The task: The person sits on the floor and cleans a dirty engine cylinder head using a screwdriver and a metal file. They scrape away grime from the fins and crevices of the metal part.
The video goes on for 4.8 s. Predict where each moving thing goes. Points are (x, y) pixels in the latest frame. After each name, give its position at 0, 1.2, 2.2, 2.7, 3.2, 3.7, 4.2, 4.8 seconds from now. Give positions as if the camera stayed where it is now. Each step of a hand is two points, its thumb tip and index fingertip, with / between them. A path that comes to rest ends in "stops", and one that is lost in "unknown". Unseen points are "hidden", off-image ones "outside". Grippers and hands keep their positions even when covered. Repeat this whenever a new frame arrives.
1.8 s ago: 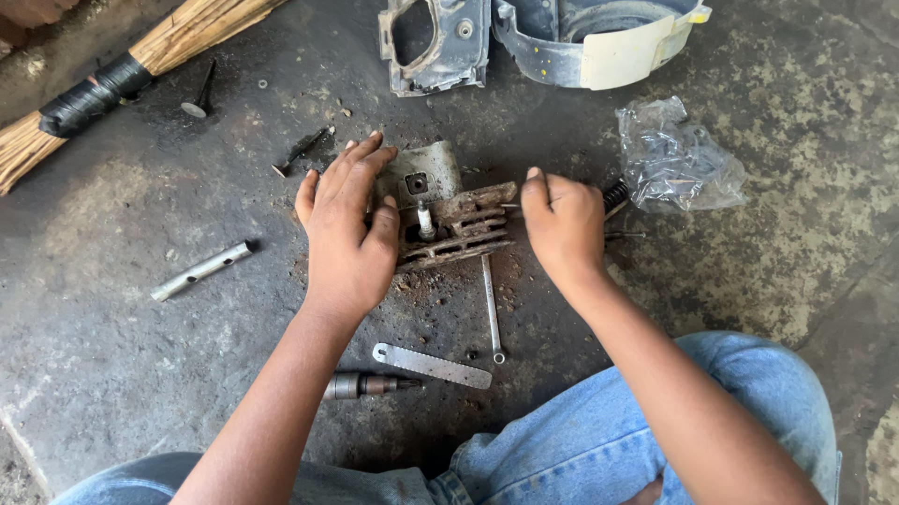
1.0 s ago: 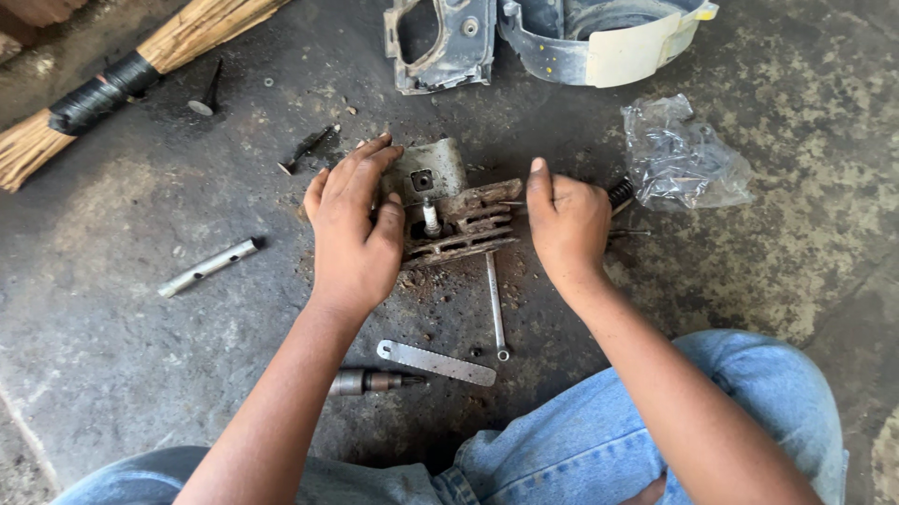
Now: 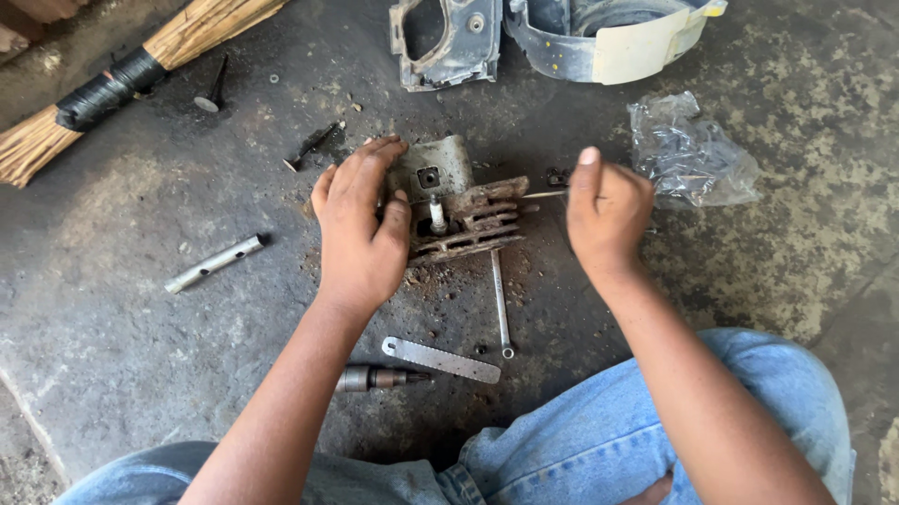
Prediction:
small green-handled screwdriver: (560, 194) (562, 194) (583, 165) (610, 252) (580, 288) stops
flat metal file with slotted end: (441, 361) (441, 361) (441, 361) (441, 361) (418, 352) (484, 305) (572, 282) (539, 294)
right hand: (588, 149)/(575, 196) (589, 146)/(588, 196) (606, 126)/(589, 180) (527, 326)/(546, 325) (436, 363)/(439, 342) (509, 327)/(489, 320) (587, 204)/(587, 204) (547, 308)/(550, 278)

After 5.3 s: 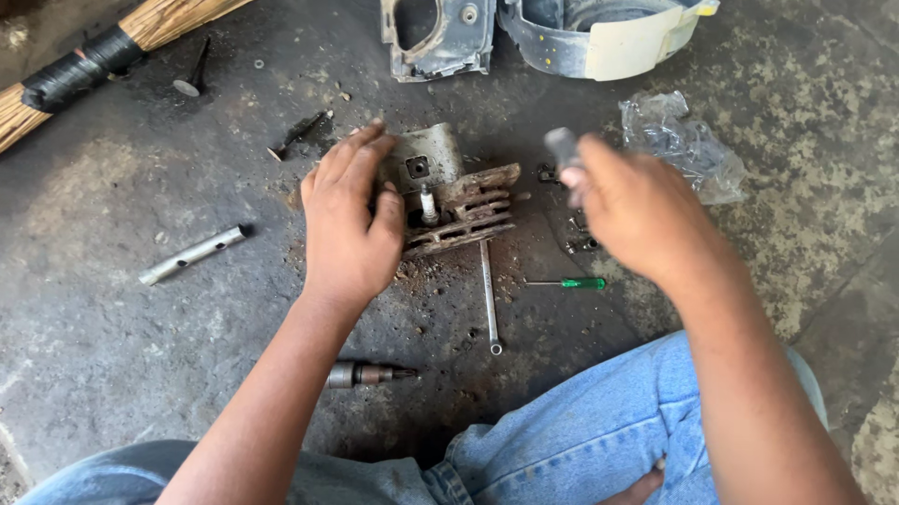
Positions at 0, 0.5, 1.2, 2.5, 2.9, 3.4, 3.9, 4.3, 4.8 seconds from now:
flat metal file with slotted end: (569, 154) (534, 198) (563, 183) (532, 191) (526, 187) (581, 163) (527, 185) (537, 193) (566, 172)
left hand: (384, 196)/(387, 138) (379, 196)/(376, 125) (379, 194)/(369, 121) (381, 209)/(361, 111) (375, 207)/(368, 107) (381, 205)/(368, 114) (381, 205)/(375, 120) stops
right hand: (574, 186)/(581, 182) (525, 202)/(524, 184) (545, 195)/(544, 180) (509, 199)/(536, 199) (509, 202)/(534, 194) (551, 181)/(551, 143) (501, 197)/(515, 175) (513, 209)/(516, 193) (526, 173)/(546, 163)

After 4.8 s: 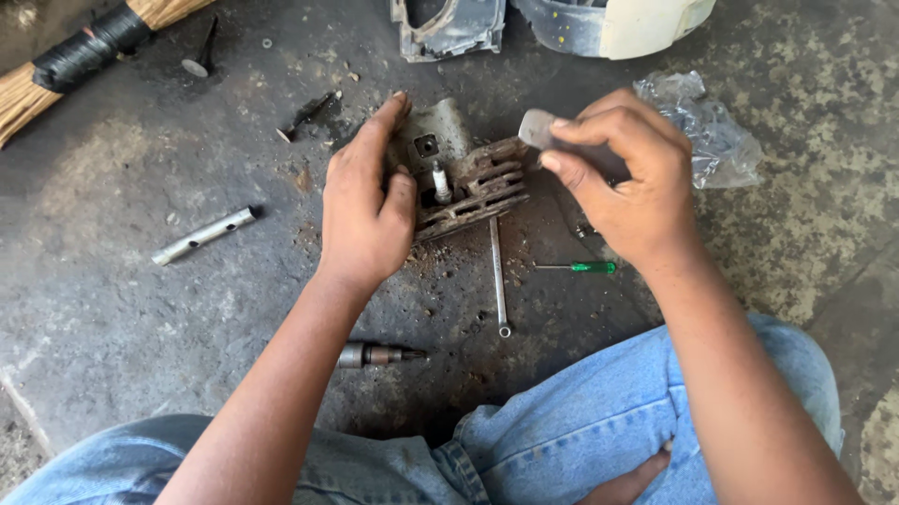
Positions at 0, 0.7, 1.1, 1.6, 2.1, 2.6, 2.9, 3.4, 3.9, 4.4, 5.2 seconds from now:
dirty finned engine cylinder head: (448, 167) (447, 169) (446, 171) (448, 170) (445, 168) (447, 170) (448, 170) (445, 173) (453, 190) (455, 200) (447, 185)
flat metal file with slotted end: (583, 151) (561, 164) (543, 179) (554, 155) (546, 174) (550, 176) (548, 177) (575, 171) (564, 185) (568, 193) (550, 189)
left hand: (396, 180)/(393, 97) (390, 174)/(394, 96) (395, 180)/(397, 104) (396, 180)/(400, 111) (393, 173)/(397, 104) (399, 180)/(398, 105) (399, 179)/(399, 106) (396, 182)/(396, 114) (398, 212)/(413, 140) (411, 226)/(417, 146) (400, 195)/(404, 124)
right hand: (542, 154)/(563, 144) (532, 161)/(555, 168) (519, 194)/(522, 176) (516, 157)/(531, 143) (518, 173)/(529, 160) (518, 189)/(529, 171) (519, 187)/(531, 166) (537, 185)/(541, 162) (545, 200)/(547, 192) (542, 205)/(554, 196) (517, 189)/(548, 157)

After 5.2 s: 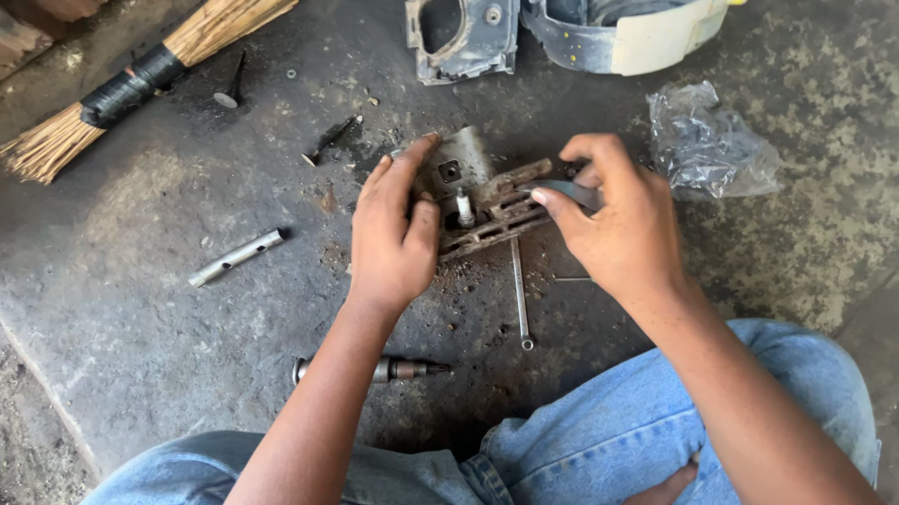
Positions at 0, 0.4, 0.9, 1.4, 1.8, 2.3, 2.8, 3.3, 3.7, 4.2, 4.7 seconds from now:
dirty finned engine cylinder head: (471, 192) (459, 186) (466, 178) stops
flat metal file with slotted end: (573, 194) (575, 182) (577, 169) (562, 172) (564, 170) (567, 168) (577, 145) (572, 171) (561, 166) (588, 136) (580, 163)
left hand: (424, 203)/(427, 134) (417, 190)/(417, 125) (420, 190)/(423, 125) (428, 194)/(430, 127) (419, 185)/(415, 116) (420, 191)/(424, 123) (416, 194)/(419, 123) (422, 196)/(426, 126) stops
right hand: (539, 194)/(570, 162) (807, 65)/(861, 39) (561, 179)/(574, 167) (548, 181)/(561, 183) (792, 45)/(840, 29) (550, 179)/(561, 175) (542, 148)/(569, 125) (548, 181)/(558, 166) (532, 177)/(543, 168) (566, 153)/(602, 123) (554, 181)/(565, 171)

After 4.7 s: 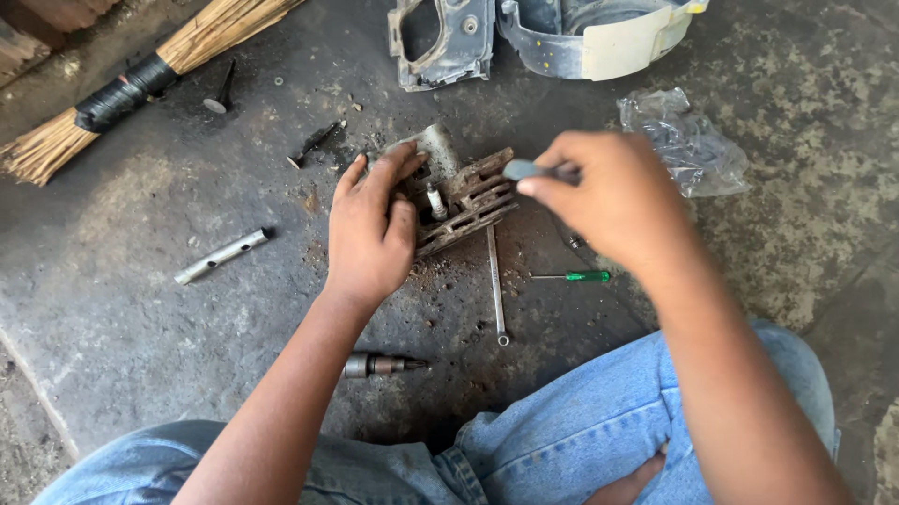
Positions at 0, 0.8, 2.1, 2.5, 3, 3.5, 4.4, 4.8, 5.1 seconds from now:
dirty finned engine cylinder head: (442, 188) (442, 189) (454, 201) (431, 191) (455, 210) (457, 207) (450, 207) (439, 200) (425, 191)
flat metal file with slotted end: (548, 174) (531, 180) (544, 197) (508, 188) (534, 224) (546, 219) (539, 219) (528, 210) (528, 159)
left hand: (400, 208)/(409, 144) (400, 204)/(408, 143) (414, 230)/(438, 171) (413, 230)/(430, 168) (444, 262)/(476, 196) (433, 248)/(461, 185) (451, 265)/(499, 213) (438, 247)/(484, 195) (396, 234)/(382, 141)
right hand: (524, 190)/(535, 182) (501, 184)/(527, 171) (511, 209)/(532, 193) (483, 188)/(505, 179) (510, 246)/(526, 234) (526, 232)/(555, 222) (515, 230)/(536, 218) (494, 212)/(516, 208) (505, 160)/(516, 158)

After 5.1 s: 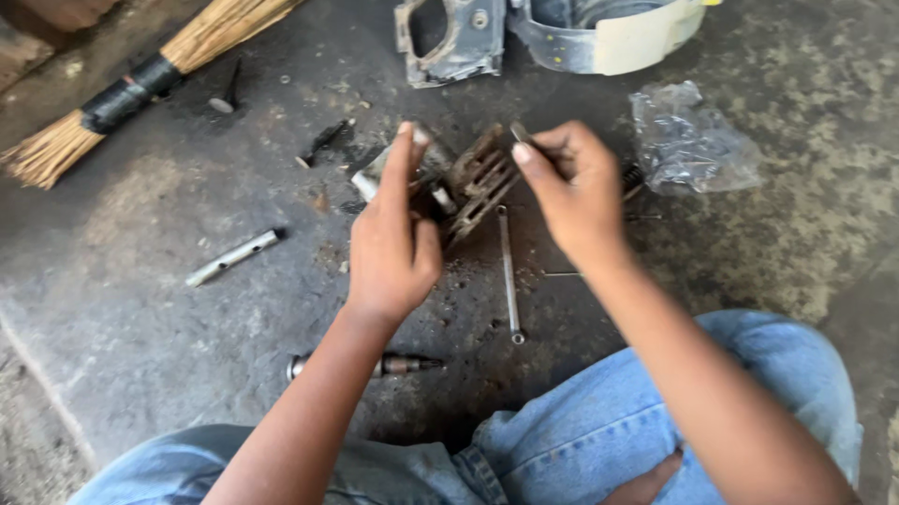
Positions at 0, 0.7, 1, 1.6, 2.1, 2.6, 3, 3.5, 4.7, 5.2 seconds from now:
dirty finned engine cylinder head: (440, 185) (456, 197) (454, 198) (469, 203) (460, 205) (461, 205) (460, 200) (467, 203) (471, 196) (477, 209)
flat metal file with slotted end: (541, 150) (541, 208) (535, 214) (724, 113) (530, 201) (565, 179) (550, 192) (610, 146) (561, 184) (594, 151)
left hand: (411, 229)/(396, 134) (455, 246)/(475, 175) (464, 251)/(480, 177) (470, 256)/(486, 185) (452, 256)/(466, 173) (460, 260)/(457, 164) (457, 251)/(454, 154) (462, 253)/(454, 159) (467, 251)/(474, 166) (474, 268)/(486, 186)
right hand: (518, 151)/(528, 150) (519, 227)/(549, 206) (515, 231)/(542, 212) (663, 120)/(696, 113) (512, 213)/(530, 202) (531, 189)/(563, 193) (523, 197)/(551, 189) (570, 155)/(601, 160) (549, 190)/(565, 193) (565, 168)/(601, 177)

